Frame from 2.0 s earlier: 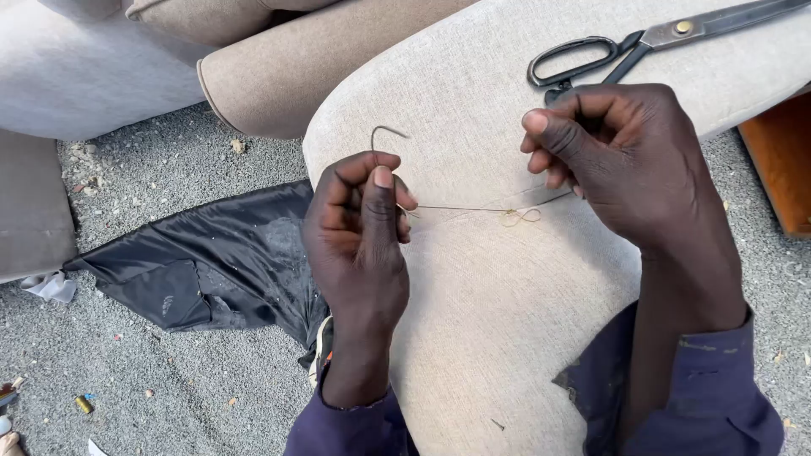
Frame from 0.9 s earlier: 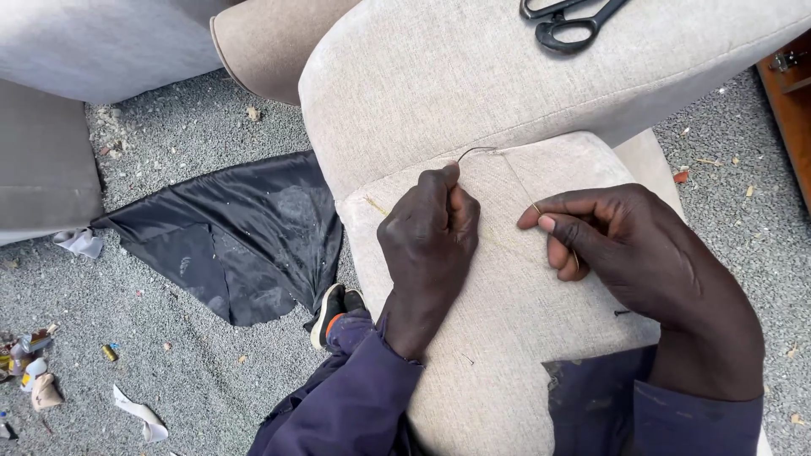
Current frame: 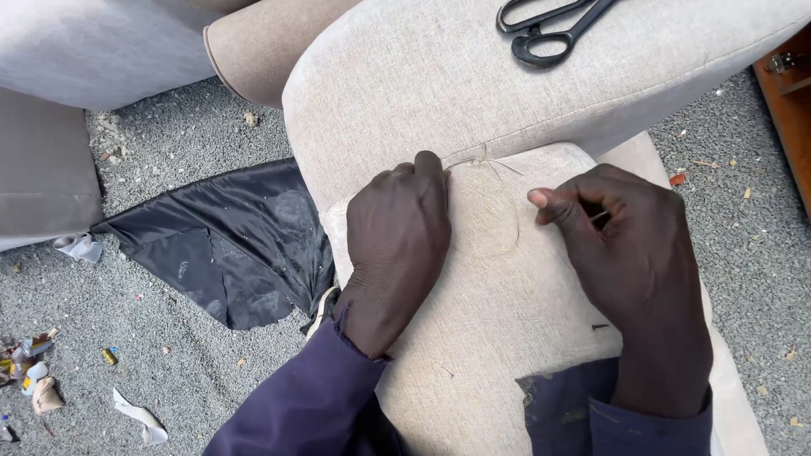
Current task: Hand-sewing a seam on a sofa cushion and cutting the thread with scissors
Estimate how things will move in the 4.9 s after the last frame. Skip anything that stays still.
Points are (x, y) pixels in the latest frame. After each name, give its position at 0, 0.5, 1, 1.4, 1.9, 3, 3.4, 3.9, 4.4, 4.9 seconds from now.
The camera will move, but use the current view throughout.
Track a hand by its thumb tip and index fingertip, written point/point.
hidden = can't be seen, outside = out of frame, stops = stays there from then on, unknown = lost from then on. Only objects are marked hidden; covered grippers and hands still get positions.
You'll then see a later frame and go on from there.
curved metal upholstery needle: (461, 162) (517, 157) (418, 126) (436, 173) (455, 168) (478, 164) (503, 145) (538, 142) (591, 102) (389, 226)
yellowish sewing thread: (514, 218) (509, 225) (479, 177) (497, 236) (518, 225) (498, 230) (507, 243) (498, 227) (496, 241) (494, 259)
left hand: (440, 176)/(427, 193) (519, 150)/(519, 144) (445, 141)/(454, 149) (425, 188)/(446, 167) (443, 188)/(443, 189) (461, 176)/(473, 179) (466, 164)/(472, 195) (528, 134)/(517, 115) (602, 100)/(580, 98) (405, 239)/(425, 239)
right hand: (535, 194)/(538, 221) (527, 159)/(542, 179) (514, 186)/(463, 185) (576, 155)/(558, 150) (576, 172)/(558, 182) (532, 215)/(515, 219) (541, 246)/(538, 245) (536, 137)/(555, 150) (600, 105)/(605, 106) (584, 156)/(544, 149)

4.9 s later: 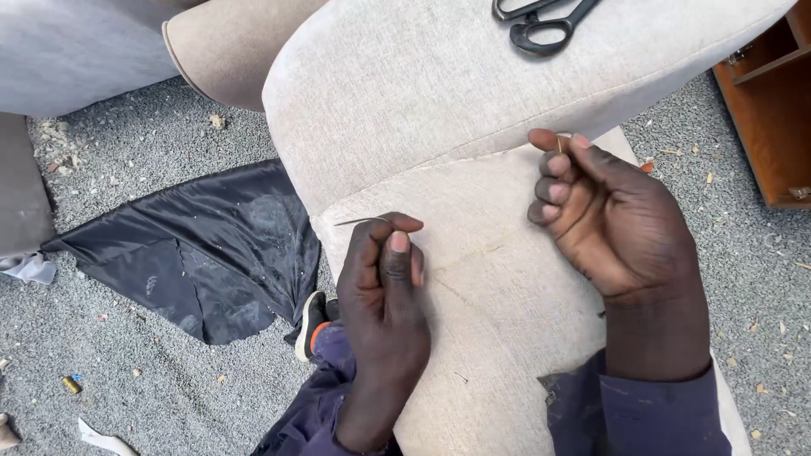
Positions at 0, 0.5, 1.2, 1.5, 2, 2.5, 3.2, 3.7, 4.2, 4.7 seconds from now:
curved metal upholstery needle: (378, 220) (452, 161) (459, 157) (459, 156) (494, 141) (508, 137) (457, 109) (472, 154) (473, 155) (463, 157)
yellowish sewing thread: (488, 251) (499, 206) (513, 212) (509, 212) (497, 203) (497, 193) (512, 141) (522, 177) (515, 188) (514, 187)
left hand: (396, 234)/(417, 232) (437, 186)/(446, 165) (447, 188)/(450, 183) (447, 180)/(449, 177) (480, 154)/(475, 156) (491, 134)/(462, 129) (482, 122)/(509, 129) (455, 172)/(457, 172) (461, 171)/(461, 171) (448, 168)/(454, 170)
right hand: (575, 142)/(533, 136) (605, 94)/(584, 113) (568, 124)/(546, 137) (550, 140)/(525, 153) (463, 372)/(437, 337) (537, 154)/(563, 149) (535, 148)/(481, 149) (602, 124)/(576, 144) (566, 139)/(543, 164) (562, 143)/(538, 169)

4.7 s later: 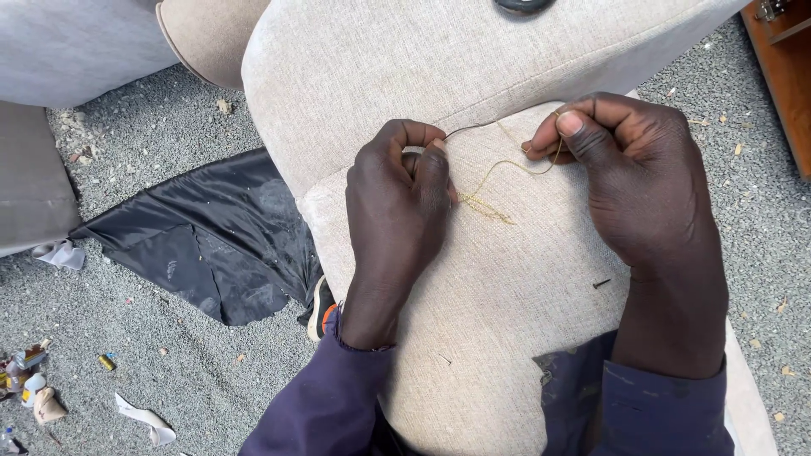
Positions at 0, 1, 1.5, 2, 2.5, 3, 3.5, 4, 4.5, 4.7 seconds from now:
curved metal upholstery needle: (452, 132) (459, 123) (461, 141) (485, 128) (460, 132) (466, 135) (514, 114) (529, 115) (550, 52) (434, 116)
yellowish sewing thread: (507, 162) (491, 186) (492, 184) (514, 175) (504, 180) (501, 179) (513, 181) (504, 208) (521, 184) (530, 171)
left hand: (437, 144)/(445, 147) (440, 139)/(449, 131) (443, 156)/(453, 155) (474, 151)/(474, 152) (453, 161)/(451, 157) (449, 155)/(456, 155) (479, 122)/(490, 126) (521, 104)/(500, 110) (538, 35)/(578, 66) (462, 138)/(490, 145)
right hand: (556, 113)/(532, 142) (534, 183)/(505, 185) (530, 182)/(505, 187) (543, 171)/(528, 173) (535, 179)/(515, 175) (534, 178)/(509, 175) (527, 178)/(510, 179) (531, 275)/(508, 271) (558, 152)/(519, 144) (608, 116)/(581, 108)

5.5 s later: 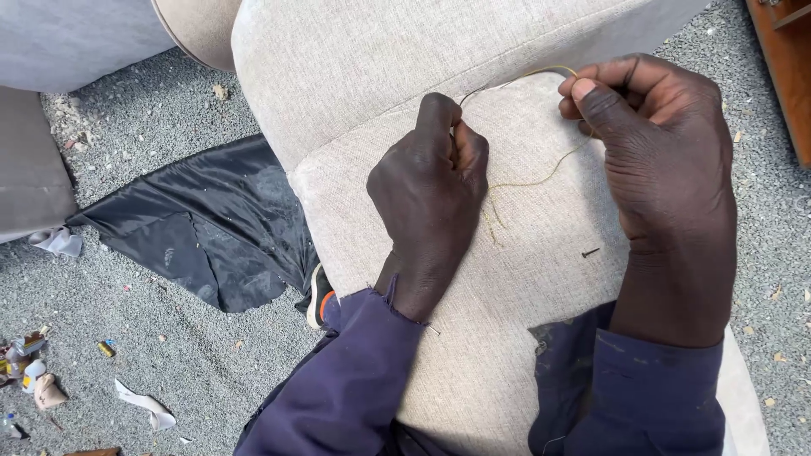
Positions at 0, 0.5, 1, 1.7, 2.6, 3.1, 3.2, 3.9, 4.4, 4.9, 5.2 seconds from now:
curved metal upholstery needle: (466, 98) (465, 94) (517, 73) (575, 10) (442, 110) (480, 20) (485, 20) (477, 79) (480, 98) (498, 86) (512, 83)
yellowish sewing thread: (539, 180) (496, 177) (551, 143) hidden (530, 123) (560, 82) (543, 100) (523, 136) (522, 133) (531, 115) (525, 121)
left hand: (447, 134)/(452, 138) (451, 105)/(458, 118) (479, 108)/(485, 123) outside (463, 122)/(494, 116) (482, 32)/outside (469, 43)/(472, 18) (452, 101)/(462, 100) (462, 116)/(472, 120) (496, 118)/(488, 103) (475, 110)/(498, 126)
right hand: (575, 86)/(567, 85) (509, 153)/(504, 146) (574, 109)/(592, 87) (549, 104)/(530, 147) (555, 29)/(530, 56) outside (620, 11)/(588, 34) (586, 100)/(561, 131) (585, 105)/(557, 130) (577, 102)/(550, 127) (566, 110)/(540, 136)

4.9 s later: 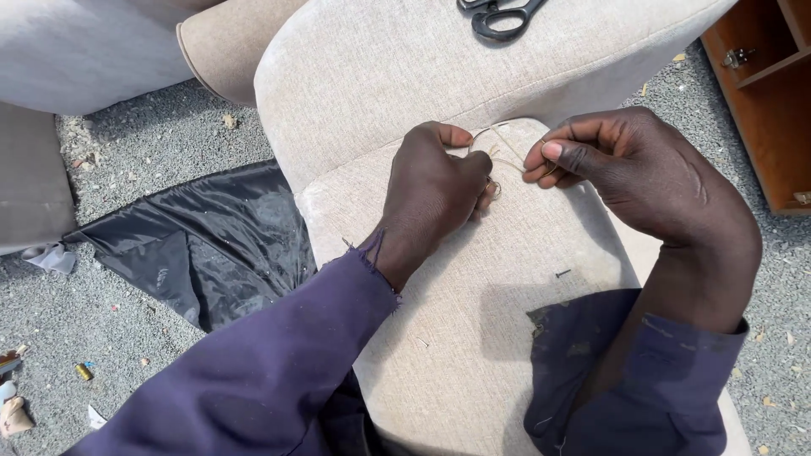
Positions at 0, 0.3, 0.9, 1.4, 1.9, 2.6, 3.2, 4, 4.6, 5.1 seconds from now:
curved metal upholstery needle: (479, 133) (490, 131) (532, 118) (477, 113) (402, 106) (471, 139) (477, 134) (475, 130) (502, 119) (515, 119)
yellowish sewing thread: (507, 158) (502, 163) (500, 168) (536, 171) (493, 174) (528, 163) (529, 158) (529, 158) (511, 140) (566, 123)
left hand: (477, 160)/(471, 146) (459, 152)/(478, 166) (505, 119)/(526, 104) (581, 1)/outside (419, 124)/(444, 104) (451, 160)/(458, 174) (462, 158)/(467, 166) (461, 155)/(459, 151) (486, 154)/(471, 138) (478, 117)/(476, 115)
right hand: (544, 149)/(523, 169) (535, 155)/(514, 176) (521, 213)/(503, 230) (586, 158)/(580, 177) (598, 77)/(570, 80) (584, 81)/(556, 95) (581, 78)/(553, 91) (572, 86)/(544, 98) (569, 150)/(567, 153) (515, 127)/(529, 119)

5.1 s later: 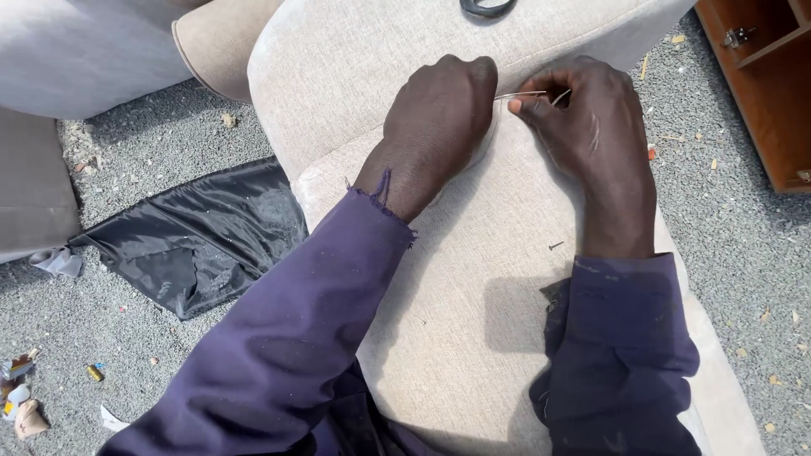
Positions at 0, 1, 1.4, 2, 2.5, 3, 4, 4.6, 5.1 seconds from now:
curved metal upholstery needle: (509, 95) (608, 32) outside (448, 67) (468, 99) (478, 101) (477, 112) hidden hidden
yellowish sewing thread: (560, 96) (524, 84) (502, 76) (509, 132) (515, 130) (522, 127) (505, 136) (562, 122) (562, 128)
left hand: (472, 95)/(470, 92) (566, 50)/(575, 46) outside/(494, 9) (449, 72)/(474, 58) (453, 115)/(457, 111) (456, 122)/(468, 115) (459, 128)/(470, 135) (527, 118)/(566, 82) (500, 118)/(506, 113)
right hand: (509, 103)/(523, 94) (640, 35)/(627, 51) (525, 84)/(493, 73) (599, 50)/(580, 66) (594, 41)/(562, 66) (589, 43)/(557, 60) (540, 67)/(516, 92) (545, 68)/(521, 90) (556, 79)/(527, 104)

